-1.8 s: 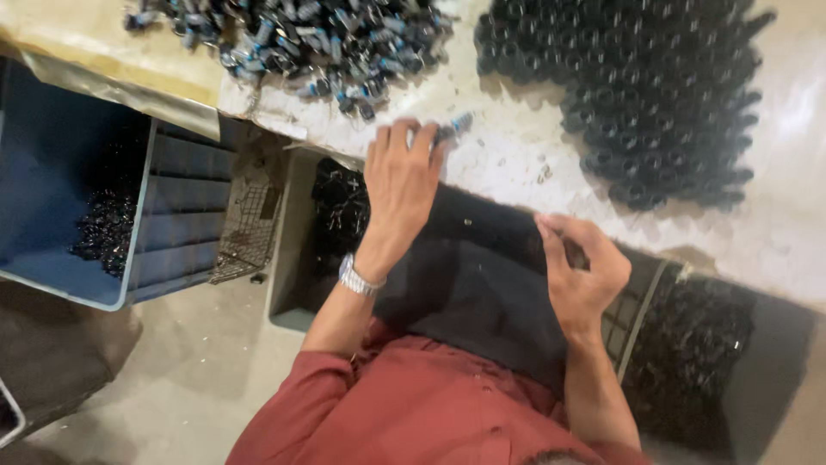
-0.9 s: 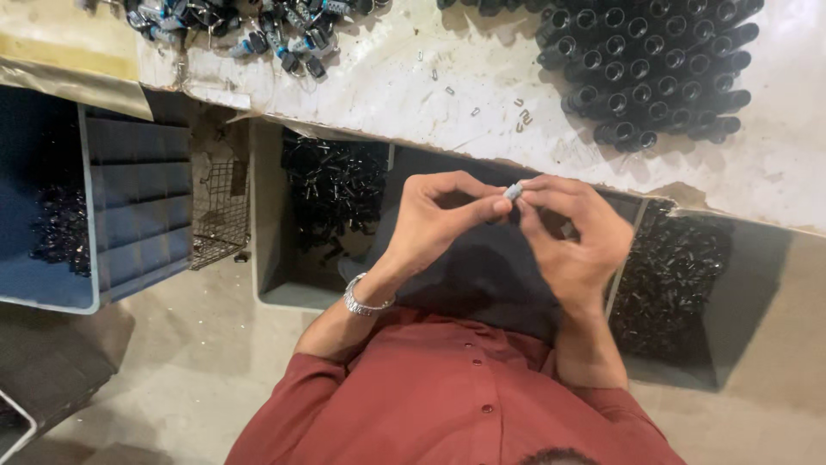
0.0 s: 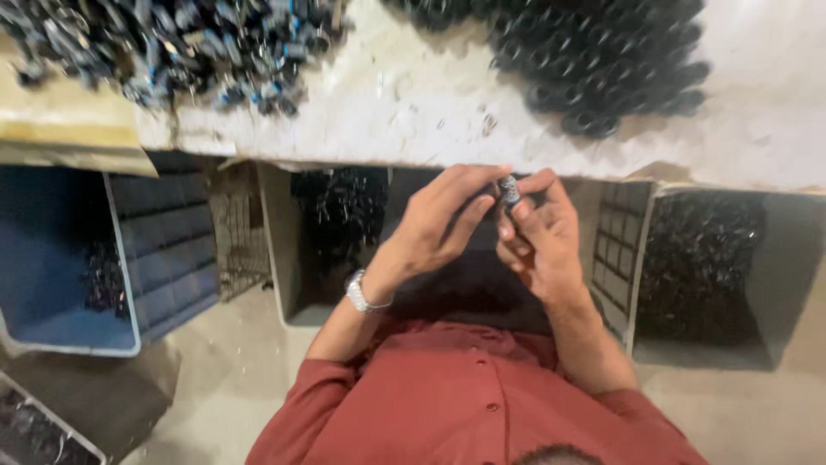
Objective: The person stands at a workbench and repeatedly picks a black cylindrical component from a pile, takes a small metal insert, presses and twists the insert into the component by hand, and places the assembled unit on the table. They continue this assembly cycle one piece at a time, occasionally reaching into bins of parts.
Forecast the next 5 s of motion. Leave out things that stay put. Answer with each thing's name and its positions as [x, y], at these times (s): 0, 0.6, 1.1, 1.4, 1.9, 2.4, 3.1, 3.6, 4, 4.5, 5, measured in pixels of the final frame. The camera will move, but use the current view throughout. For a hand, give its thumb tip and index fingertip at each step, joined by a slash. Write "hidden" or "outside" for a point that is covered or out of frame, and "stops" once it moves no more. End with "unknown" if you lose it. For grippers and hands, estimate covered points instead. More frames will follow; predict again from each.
grey and blue lock insert with key: [508, 191] [469, 224] hidden hidden hidden hidden hidden hidden hidden hidden hidden
black cylindrical housing: [490, 189] [457, 211] hidden hidden hidden hidden hidden hidden hidden hidden hidden
grey and blue lock insert with key: hidden hidden hidden hidden [412, 129] [488, 186] [555, 191] [500, 201] [467, 219] hidden hidden
black cylindrical housing: hidden hidden hidden hidden hidden hidden outside [476, 193] [454, 214] hidden hidden
left hand: [481, 199]/[495, 171] [451, 221]/[464, 203] [320, 69]/[315, 37] [351, 142]/[369, 110] [432, 123]/[417, 111] [466, 206]/[471, 184] [421, 19]/outside [475, 204]/[458, 197] [442, 215]/[450, 204] [327, 129]/[351, 102] [389, 128]/[400, 127]
right hand: [525, 205]/[525, 193] [468, 211]/[479, 202] [501, 182]/[498, 160] [510, 178]/[519, 174] [499, 188]/[501, 179] [498, 190]/[508, 189] [564, 182]/[550, 175] [514, 205]/[518, 194] [463, 216]/[471, 204] [519, 173]/[520, 169] [494, 219]/[497, 209]

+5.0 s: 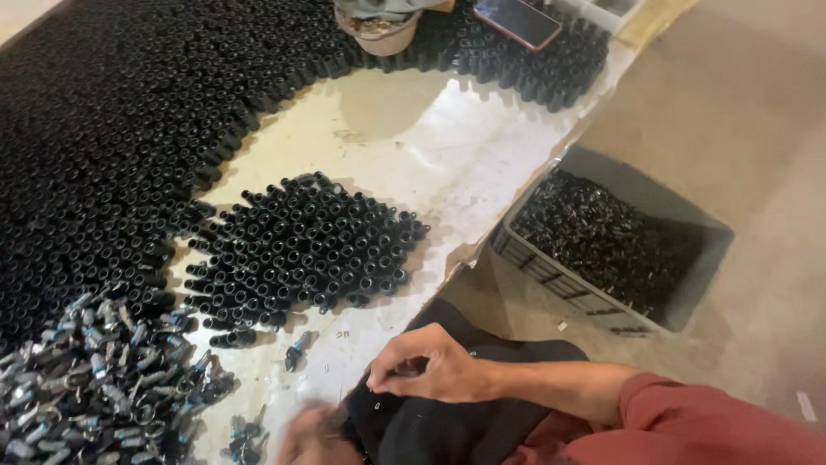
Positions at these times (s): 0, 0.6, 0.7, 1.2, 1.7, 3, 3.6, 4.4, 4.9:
grey and blue lock insert with key: hidden [384, 397] [393, 398] [374, 378] [365, 383] hidden hidden hidden hidden
grey and blue lock insert with key: [298, 350] [298, 350] [298, 350] [298, 350] [298, 350] [298, 350] [375, 370] [372, 386] [400, 434]
left hand: [307, 400]/[314, 391] [387, 405]/[384, 405] [395, 406]/[391, 407] [376, 388]/[377, 385] [254, 375]/[269, 363] outside [370, 393]/[354, 392] [368, 438]/[351, 435] [253, 391]/[218, 394]
right hand: [384, 385]/[379, 378] [395, 395]/[387, 385] [403, 400]/[388, 386] [379, 372]/[377, 364] [371, 368]/[366, 366] [364, 375]/[338, 342] [398, 365]/[386, 360] [383, 374]/[379, 365] [397, 425]/[397, 422]

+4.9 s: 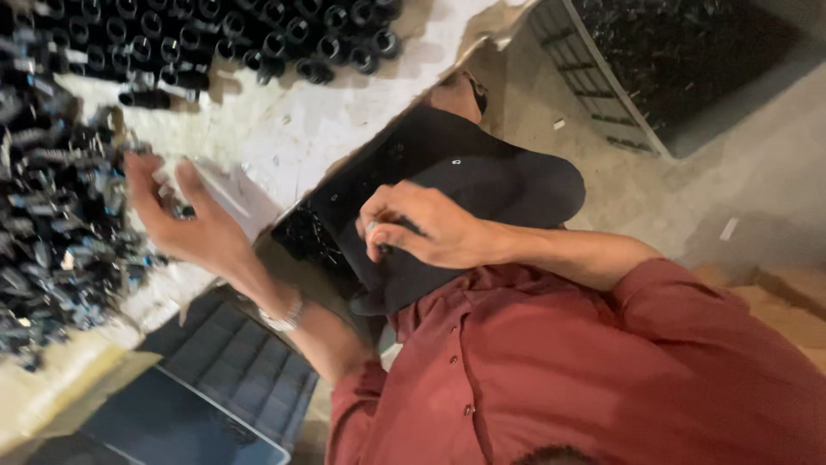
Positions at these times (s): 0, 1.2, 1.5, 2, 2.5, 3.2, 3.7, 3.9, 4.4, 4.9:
grey and blue lock insert with key: [377, 235] [388, 215] [382, 204] hidden hidden hidden hidden hidden hidden hidden
black cylindrical housing: hidden [362, 224] [368, 204] hidden hidden hidden hidden hidden hidden hidden
grey and blue lock insert with key: hidden hidden hidden [162, 200] [223, 200] [325, 200] [352, 197] [345, 198] [341, 206] [341, 176]
left hand: [179, 160]/[128, 154] [374, 219]/[342, 192] [366, 212]/[330, 172] [187, 211]/[150, 207] [171, 173]/[159, 183] [345, 200]/[308, 194] [359, 210]/[327, 214] [356, 211]/[323, 216] [345, 235]/[315, 227] [170, 94]/[120, 59]
right hand: [373, 231]/[374, 226] [410, 220]/[394, 212] [384, 205]/[393, 184] [317, 178]/[273, 119] [349, 166]/[289, 139] [373, 174]/[350, 166] [379, 163]/[375, 158] [376, 177]/[373, 157] [372, 185]/[367, 175] [378, 144]/[368, 134]

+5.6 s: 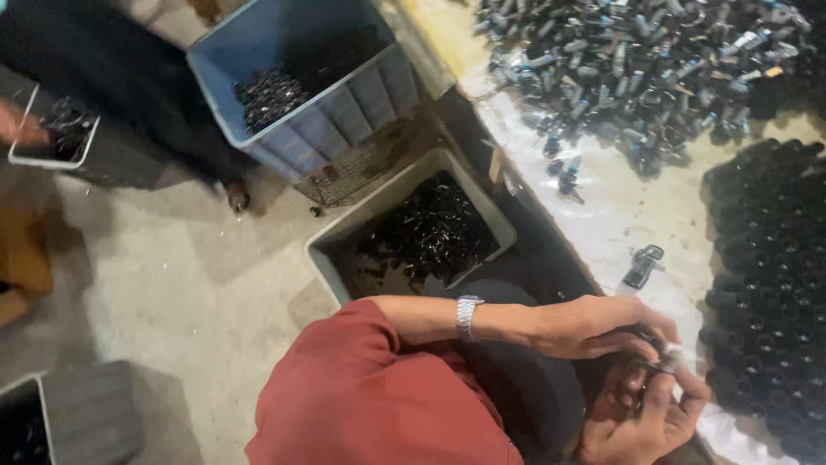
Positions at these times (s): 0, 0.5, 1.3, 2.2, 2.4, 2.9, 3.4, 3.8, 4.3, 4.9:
grey and blue lock insert with key: [641, 267] [641, 267] [587, 276] [580, 178] [568, 166] [511, 147] [509, 206] [517, 267] [528, 246] [574, 285]
bunch of small brass clips: hidden hidden hidden hidden hidden hidden hidden [673, 301] [661, 289] [669, 281]
left hand: [644, 357]/[667, 338] [613, 370]/[691, 341] [569, 272]/[588, 260] [591, 190]/[594, 174] [568, 173]/[559, 160] [525, 161]/[513, 141] [538, 211]/[533, 207] [518, 272]/[526, 261] [533, 246]/[538, 238] [577, 288]/[584, 278]
right hand: [666, 380]/[660, 377] [617, 366]/[619, 356] [660, 352]/[668, 344] unknown

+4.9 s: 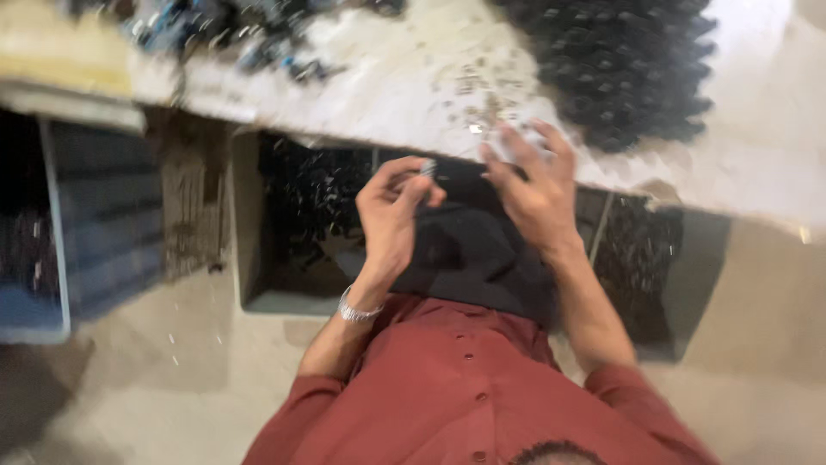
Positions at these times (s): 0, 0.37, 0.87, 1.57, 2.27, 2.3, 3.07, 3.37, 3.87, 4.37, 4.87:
grey and blue lock insert with key: [427, 169] [463, 163] [487, 175] [505, 187] [593, 197] [586, 196] [484, 222] hidden hidden hidden hidden
black cylindrical housing: hidden hidden hidden hidden outside [534, 9] [475, 211] hidden hidden hidden hidden
grey and blue lock insert with key: hidden hidden hidden hidden hidden hidden hidden hidden hidden [465, 180] [518, 209]
left hand: [429, 176]/[428, 161] [450, 176]/[460, 161] [471, 183]/[480, 177] [499, 206]/[493, 194] [551, 3]/outside [547, 28]/outside [470, 208]/[481, 201] [395, 158]/[410, 148] [396, 74]/[379, 51] [460, 187]/[466, 175] [511, 218]/[509, 211]
right hand: [496, 175]/[494, 159] [531, 168]/[536, 152] [507, 183]/[509, 169] [516, 183]/[518, 172] [602, 210]/[589, 193] [598, 210]/[587, 192] [478, 238]/[479, 216] [506, 176]/[532, 135] [530, 169]/[543, 161] [524, 214]/[527, 210] [530, 216]/[541, 211]

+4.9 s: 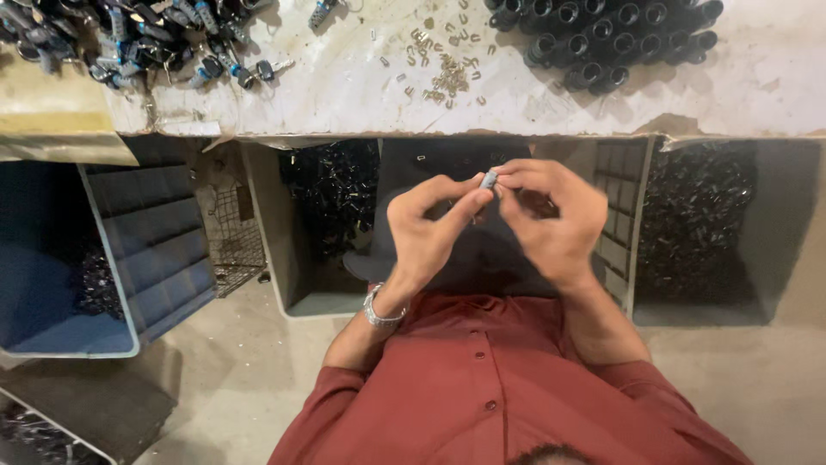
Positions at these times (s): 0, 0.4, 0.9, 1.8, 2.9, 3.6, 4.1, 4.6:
grey and blue lock insert with key: [489, 181] [535, 180] [537, 160] hidden hidden hidden hidden hidden
grey and blue lock insert with key: [324, 10] [324, 10] [324, 10] [324, 10] [472, 183] [602, 183] [520, 179] [488, 184]
black cylindrical housing: hidden hidden hidden hidden hidden [549, 41] [498, 166] [457, 179]
left hand: [483, 192]/[481, 185] [483, 69]/[489, 52] [501, 148]/[499, 123] [336, 133]/[333, 117] [472, 191]/[472, 186] [548, 54]/[544, 20] [489, 172]/[493, 111] [461, 183]/[447, 134]
right hand: [505, 187]/[514, 180] [545, 179]/[548, 165] [553, 175]/[544, 159] [473, 155]/[475, 113] [502, 202]/[511, 188] [622, 202]/[609, 156] [533, 190]/[531, 174] [499, 194]/[516, 186]

